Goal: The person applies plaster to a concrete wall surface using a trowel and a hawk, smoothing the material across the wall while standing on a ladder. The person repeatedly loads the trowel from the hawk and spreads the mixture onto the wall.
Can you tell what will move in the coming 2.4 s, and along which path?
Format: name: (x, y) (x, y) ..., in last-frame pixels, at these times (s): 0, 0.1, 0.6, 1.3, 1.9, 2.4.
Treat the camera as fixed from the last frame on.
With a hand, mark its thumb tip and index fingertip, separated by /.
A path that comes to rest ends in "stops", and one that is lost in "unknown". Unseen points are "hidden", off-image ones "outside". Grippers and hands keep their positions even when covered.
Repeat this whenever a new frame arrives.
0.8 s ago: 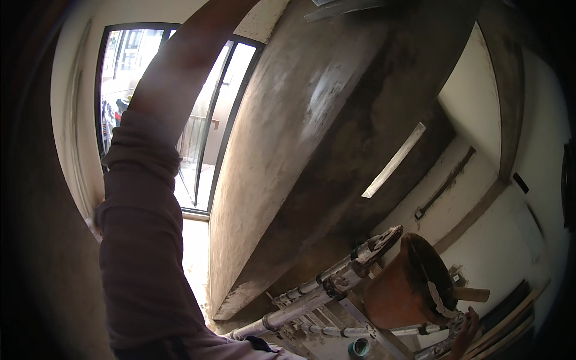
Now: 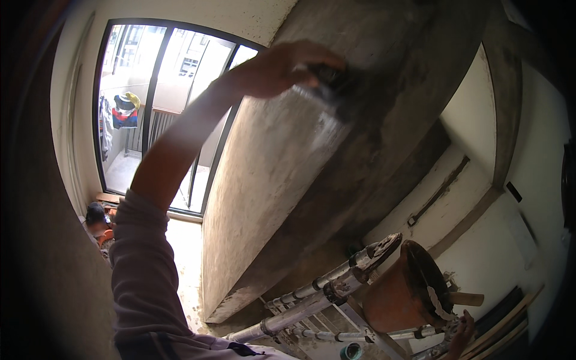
metal plastering trowel: (328, 85) (310, 129) (349, 12) (370, 12) (344, 91) (383, 15)
left hand: (321, 84)/(338, 65) (289, 128)/(307, 116) outside outside (333, 87)/(351, 69) outside

